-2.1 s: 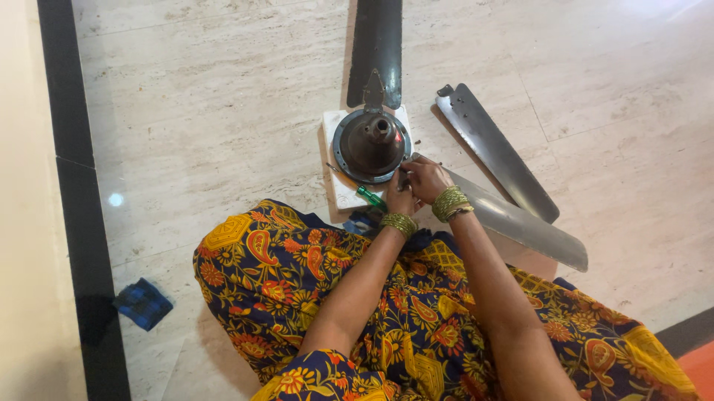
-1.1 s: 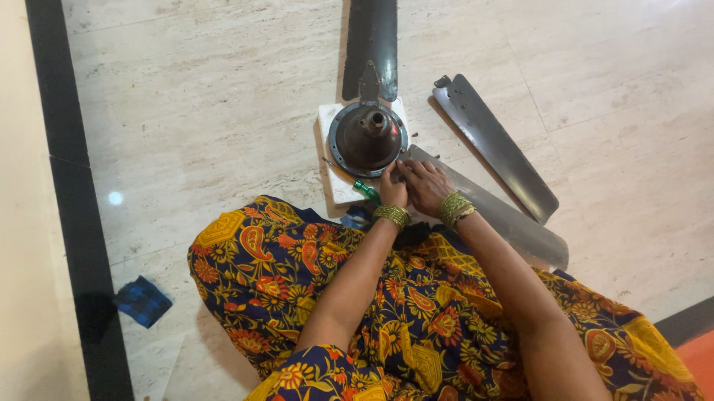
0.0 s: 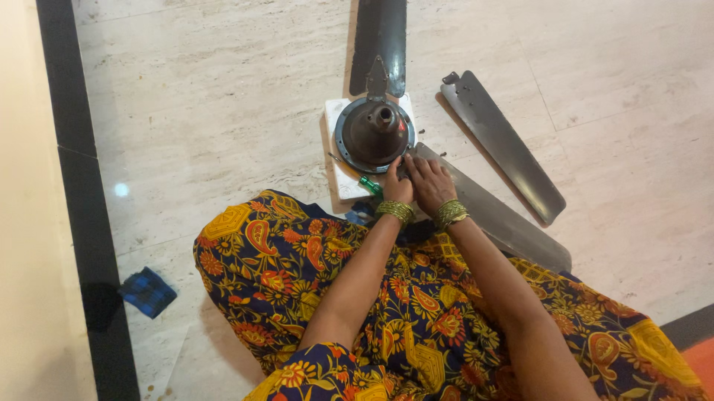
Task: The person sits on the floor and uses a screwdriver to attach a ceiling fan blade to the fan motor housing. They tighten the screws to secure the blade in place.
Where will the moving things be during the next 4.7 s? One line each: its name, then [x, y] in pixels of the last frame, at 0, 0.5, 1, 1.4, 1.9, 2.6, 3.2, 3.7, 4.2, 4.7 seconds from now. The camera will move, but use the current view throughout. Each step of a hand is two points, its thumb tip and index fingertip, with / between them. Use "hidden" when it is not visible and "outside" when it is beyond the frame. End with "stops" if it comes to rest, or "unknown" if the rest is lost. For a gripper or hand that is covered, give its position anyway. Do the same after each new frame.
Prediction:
left hand: [404, 180]/[401, 157] [405, 179]/[401, 154] [403, 176]/[402, 152] [398, 176]/[397, 158] [401, 181]/[401, 163] [402, 170]/[405, 160] [394, 168]/[405, 161] [391, 173]/[390, 160] [394, 185]/[395, 160] [392, 176]/[394, 163]

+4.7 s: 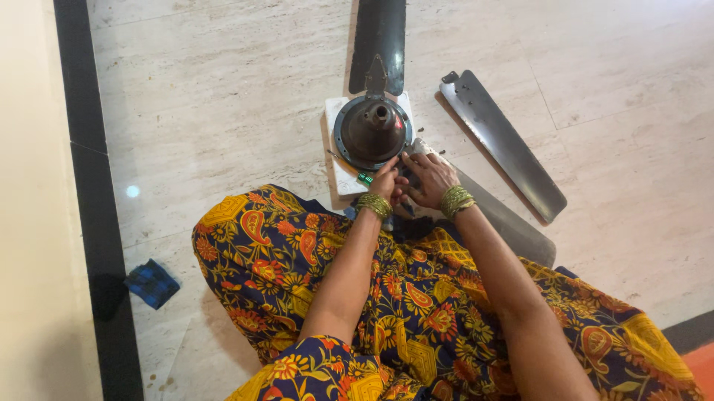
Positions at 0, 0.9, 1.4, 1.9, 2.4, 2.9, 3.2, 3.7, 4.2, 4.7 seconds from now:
green-handled screwdriver: [360, 176] [360, 176] [360, 176] [360, 176] [360, 176] [360, 176] [360, 176] [360, 176] [372, 172] [434, 142]
left hand: [393, 172]/[396, 159] [405, 176]/[403, 169] [403, 173]/[407, 167] [400, 171]/[405, 175] [401, 174]/[407, 171] [402, 176]/[405, 176] [401, 175]/[405, 175] [361, 158]/[354, 150] [332, 127]/[327, 119] [426, 157]/[432, 143]
right hand: [410, 188]/[405, 153] [401, 150]/[401, 147] [398, 149]/[405, 148] [399, 149]/[402, 148] [399, 150]/[404, 147] [400, 151]/[407, 145] [421, 148]/[422, 145] [391, 172]/[392, 168] [386, 171]/[383, 160] [440, 143]/[439, 122]

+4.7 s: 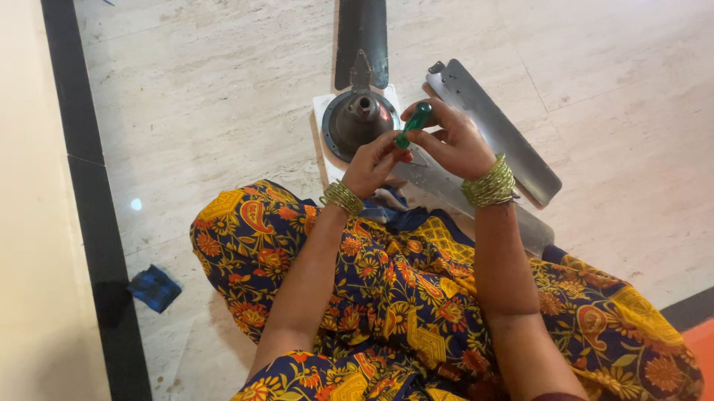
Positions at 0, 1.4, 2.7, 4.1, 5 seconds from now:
grey metal fan blade: [471, 198] [487, 204] stops
green-handled screwdriver: [406, 135] [404, 120] [402, 121] [399, 121] [409, 120]
left hand: [402, 151]/[408, 137] [402, 174]/[395, 179] stops
right hand: [410, 136]/[408, 115] [406, 114]/[417, 95] [405, 115]/[416, 98] [401, 116]/[411, 98] [413, 112]/[427, 93]

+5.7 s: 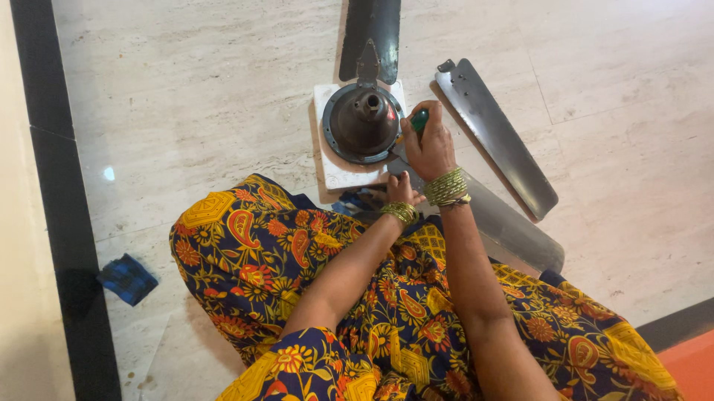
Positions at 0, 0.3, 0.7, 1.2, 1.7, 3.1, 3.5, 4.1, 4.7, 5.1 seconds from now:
green-handled screwdriver: [413, 128] [407, 129] [408, 127] [406, 125] [411, 127] [422, 127] stops
right hand: [404, 120]/[418, 112] [404, 128]/[411, 115] [399, 125]/[408, 111] [413, 122]/[406, 113] [417, 120]/[417, 110] [430, 120]/[434, 110] [432, 116]/[440, 106] [427, 120]/[445, 111] [429, 120]/[446, 111] [422, 120]/[438, 109]

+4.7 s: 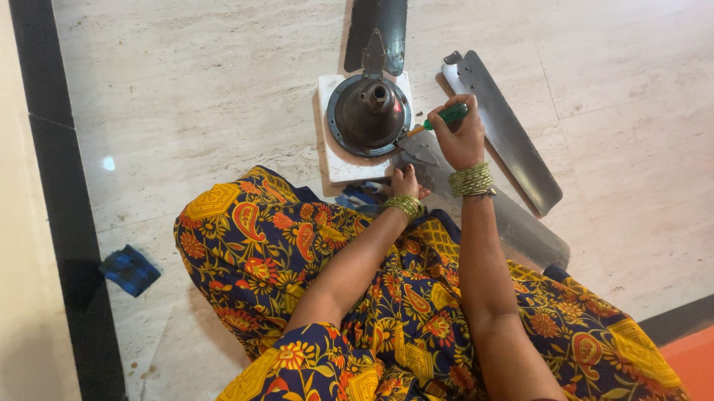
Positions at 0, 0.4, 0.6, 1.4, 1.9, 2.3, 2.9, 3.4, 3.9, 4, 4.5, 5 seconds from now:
green-handled screwdriver: [431, 123] [426, 121] [419, 120] [413, 117] [409, 113] [414, 114] stops
right hand: [431, 114]/[448, 105] [424, 114]/[440, 103] [416, 121]/[426, 108] [410, 115]/[412, 104] [401, 111]/[419, 97] [411, 115]/[413, 104] [406, 106]/[413, 97] [411, 107]/[428, 100] [421, 100]/[419, 101] [431, 99]/[419, 100] [416, 100]/[421, 102] [425, 103]/[431, 80]

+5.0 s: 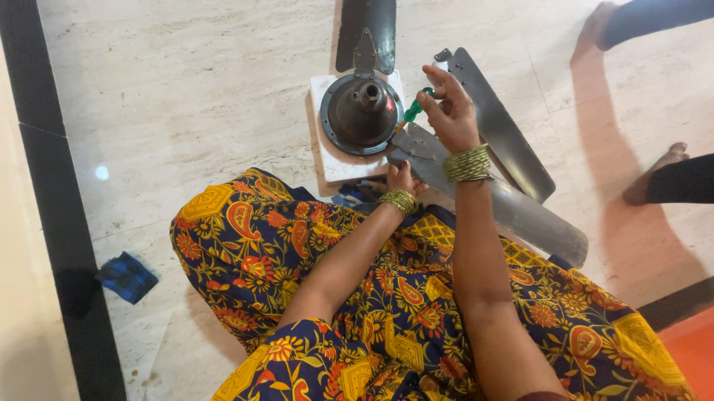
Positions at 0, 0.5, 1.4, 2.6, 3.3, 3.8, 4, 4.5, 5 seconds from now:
grey metal fan blade: [493, 200] [481, 197] [474, 193] stops
green-handled screwdriver: [412, 113] [414, 118] [404, 124] [399, 120] [404, 127] [404, 122] [403, 126] stops
right hand: [420, 98]/[426, 74] [425, 103]/[419, 96] [402, 117]/[405, 109] [397, 119]/[399, 104] [402, 123]/[414, 112] [407, 126]/[400, 105] [397, 122]/[412, 103] [404, 132]/[400, 103] [415, 133]/[403, 111]

